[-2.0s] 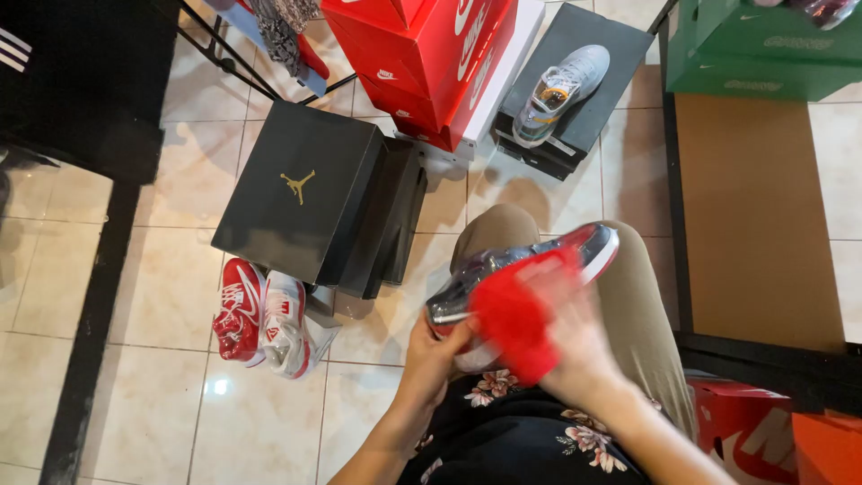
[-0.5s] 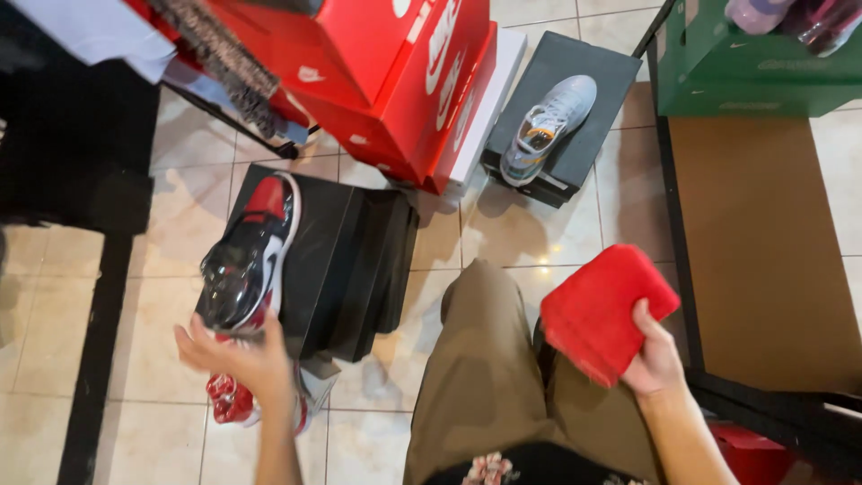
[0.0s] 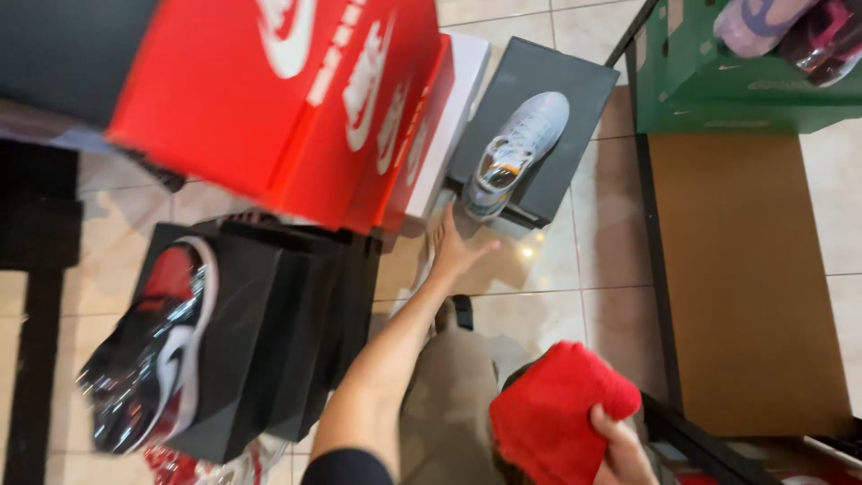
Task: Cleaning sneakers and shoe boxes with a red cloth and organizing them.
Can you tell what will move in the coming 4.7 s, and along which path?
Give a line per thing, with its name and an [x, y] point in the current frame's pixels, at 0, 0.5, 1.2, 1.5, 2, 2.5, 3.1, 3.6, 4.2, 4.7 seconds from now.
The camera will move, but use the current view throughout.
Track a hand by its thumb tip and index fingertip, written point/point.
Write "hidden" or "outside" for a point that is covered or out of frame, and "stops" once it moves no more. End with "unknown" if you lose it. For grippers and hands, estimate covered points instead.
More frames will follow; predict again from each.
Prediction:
red cloth: [559, 411] [567, 406] [529, 476] [588, 473] [529, 484] [550, 463] [562, 430] [550, 473] outside outside
white sneaker with orange swoosh: [515, 155] [530, 153] [465, 412] outside outside outside [456, 473] [440, 411] [425, 471] outside
left hand: [496, 245]/[448, 203] [519, 187]/[495, 176] [395, 418]/[423, 404] outside/[395, 479] outside outside outside outside/[401, 451] outside/[370, 480] outside
right hand: [597, 408]/[573, 388] [605, 404]/[582, 391] outside/[529, 475] outside outside outside/[527, 470] [560, 472]/[561, 436] outside/[546, 475] outside outside

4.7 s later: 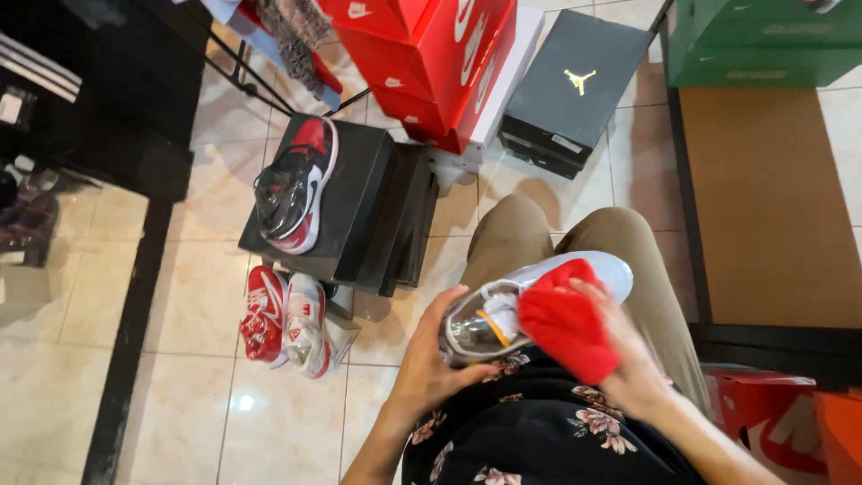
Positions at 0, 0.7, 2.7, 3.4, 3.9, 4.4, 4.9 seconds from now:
red cloth: [566, 318] [647, 245] hidden hidden [650, 239] [749, 224] [674, 256]
white sneaker with orange swoosh: [509, 310] [384, 216] [334, 194] stops
black Jordan shoe box: [578, 84] [578, 84] [584, 84] [589, 92] [593, 104] [639, 99] [599, 236]
left hand: [502, 376]/[464, 291] [381, 277]/[324, 254] [577, 148]/[553, 172] [580, 160]/[555, 181] [569, 171]/[556, 197] [572, 156]/[558, 180] [456, 309]/[468, 295]
right hand: [592, 338]/[585, 290] [646, 259]/[652, 246] unknown

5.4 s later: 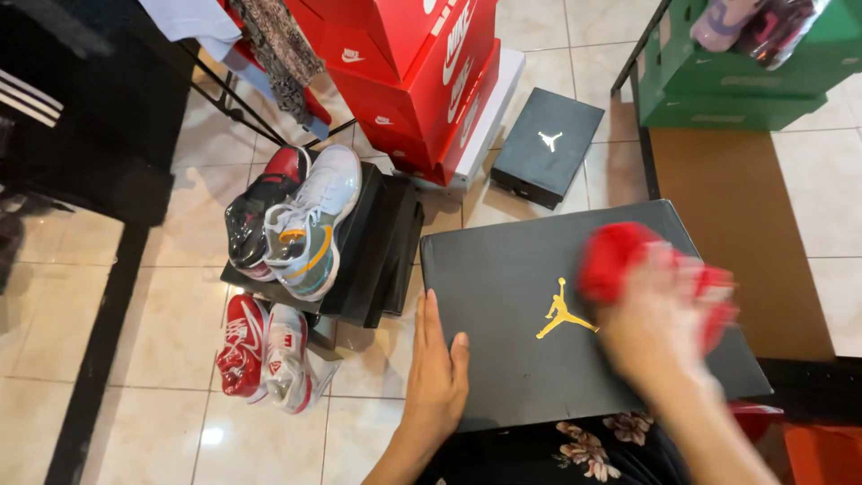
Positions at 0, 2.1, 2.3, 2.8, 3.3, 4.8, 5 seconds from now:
red cloth: [640, 276] hidden [842, 194] [705, 230] [659, 289] [713, 310] [720, 289]
black Jordan shoe box: [566, 314] [621, 322] [620, 272] [625, 278] [591, 312] [543, 318] [537, 291]
left hand: [462, 343]/[433, 297] [463, 285]/[440, 218] [458, 132]/[457, 107] [456, 160]/[457, 139] [482, 433]/[475, 395] [418, 355]/[414, 329] unknown

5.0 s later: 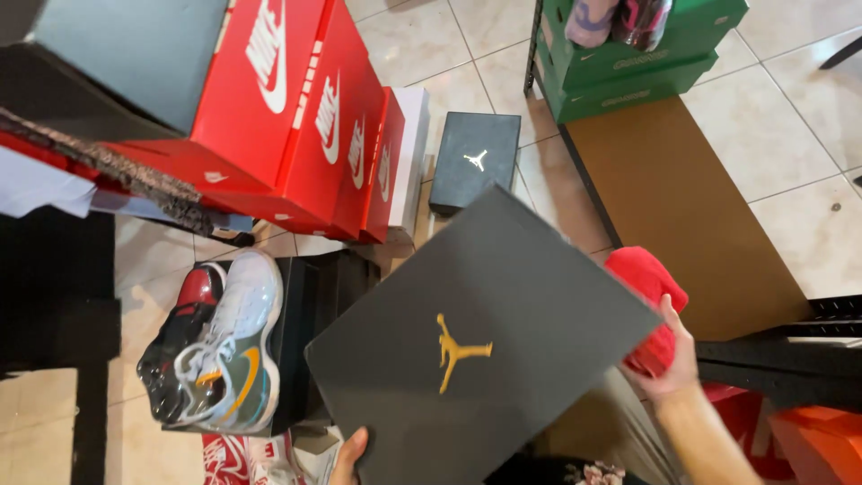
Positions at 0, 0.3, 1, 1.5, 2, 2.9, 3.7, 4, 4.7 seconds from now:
red cloth: [649, 299] [637, 297] [713, 265] [717, 266] [593, 215] [574, 265] [550, 338] [573, 340] [472, 350]
black Jordan shoe box: [471, 350] [585, 162] [638, 76] [635, 154] [729, 198] stops
black Jordan shoe box: [475, 160] [475, 160] [475, 160] [475, 160] [506, 163] [515, 211] [549, 382] [550, 387] [562, 381]
right hand: [665, 299]/[637, 291] [647, 273]/[635, 268] [730, 257]/[702, 249] [730, 250]/[722, 257] [579, 210]/[595, 221] [560, 238]/[571, 261] [566, 417]/[575, 351] [585, 399]/[559, 344] [490, 394]/[491, 347]

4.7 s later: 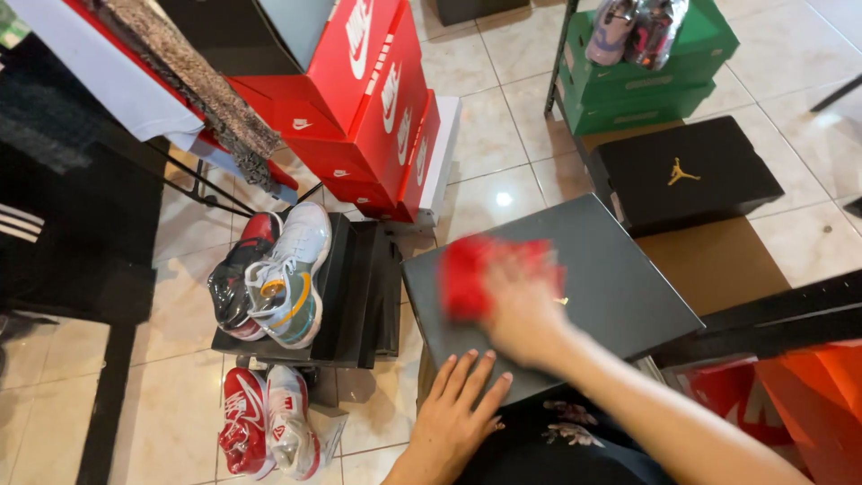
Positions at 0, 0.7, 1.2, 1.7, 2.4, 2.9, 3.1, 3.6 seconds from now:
red cloth: [482, 273] [719, 193] [574, 154] [566, 185] [556, 230] [538, 223] [481, 335] [592, 246]
black Jordan shoe box: [552, 299] [569, 276] [555, 254] [565, 297] [545, 298] [542, 295] [536, 287] [566, 263]
left hand: [498, 420]/[505, 376] [427, 177]/[406, 154] [379, 125]/[384, 150] [509, 438]/[498, 394] [459, 364]/[440, 326] [453, 359]/[437, 324] [431, 336]/[432, 316] [464, 332]/[457, 308]
right hand: [494, 310]/[497, 270] [719, 212]/[752, 206] [556, 188]/[608, 169] unknown

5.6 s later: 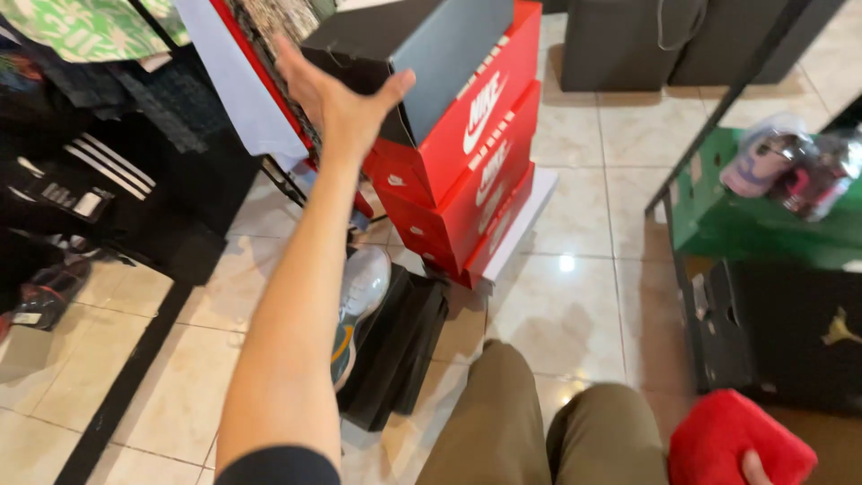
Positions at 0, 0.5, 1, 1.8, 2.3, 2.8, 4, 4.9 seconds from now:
red cloth: [734, 442] outside outside [574, 438] [559, 434] outside [504, 461] [695, 399]
black Adidas shoe box with white stripes: [404, 57] [398, 223] [605, 462] [558, 443] [553, 479] outside [575, 433] [545, 429]
left hand: [413, 77]/[284, 40] [293, 312]/[225, 241] outside/[435, 453] [481, 473]/[440, 391] outside/[445, 438] outside outside/[424, 425] [442, 459]/[447, 432]
right hand: [780, 450]/[759, 439] outside outside [570, 480]/[581, 432] [563, 481]/[554, 437] outside outside/[500, 447] [680, 419]/[687, 387]

